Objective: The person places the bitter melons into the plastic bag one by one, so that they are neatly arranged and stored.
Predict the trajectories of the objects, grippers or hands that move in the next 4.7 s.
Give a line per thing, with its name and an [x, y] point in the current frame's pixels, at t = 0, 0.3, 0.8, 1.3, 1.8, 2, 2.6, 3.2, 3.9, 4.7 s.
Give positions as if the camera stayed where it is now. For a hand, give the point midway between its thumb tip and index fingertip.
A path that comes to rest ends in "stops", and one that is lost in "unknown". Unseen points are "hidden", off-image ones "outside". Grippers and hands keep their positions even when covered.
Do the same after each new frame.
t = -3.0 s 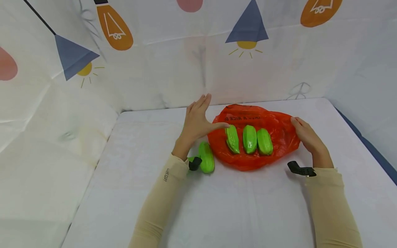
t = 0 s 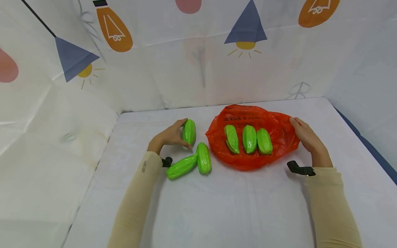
green bitter melon: [189, 132] [192, 125] [203, 120] [208, 114] [224, 119] [234, 121] [241, 132] [242, 134] [243, 138] hidden
left hand: [189, 132] [192, 126] [204, 122] [209, 116] [227, 119] [236, 122] [246, 133] [248, 133] [247, 138] unknown

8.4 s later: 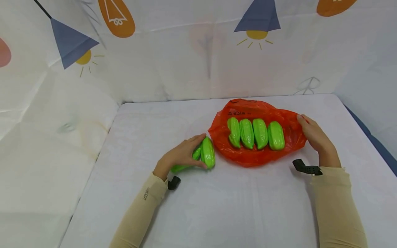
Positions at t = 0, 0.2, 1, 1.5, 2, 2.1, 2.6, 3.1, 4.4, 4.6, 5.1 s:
green bitter melon: [208, 153] [209, 153] [206, 148] [203, 145] [207, 137] [208, 135] [213, 126] [229, 117] [246, 128] [242, 129] [247, 129]

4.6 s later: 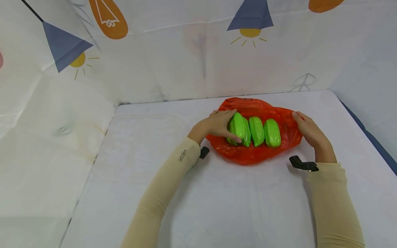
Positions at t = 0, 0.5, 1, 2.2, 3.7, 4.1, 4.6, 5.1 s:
green bitter melon: [174, 163] [174, 163] [174, 163] [174, 163] [174, 163] [183, 160] [180, 161] [178, 160]

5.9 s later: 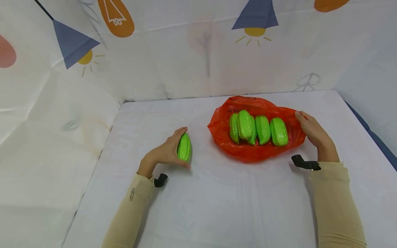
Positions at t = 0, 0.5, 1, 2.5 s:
green bitter melon: [184, 148] [189, 133] [205, 118] [268, 117]
left hand: [189, 147] [195, 132] [212, 117] [278, 113]

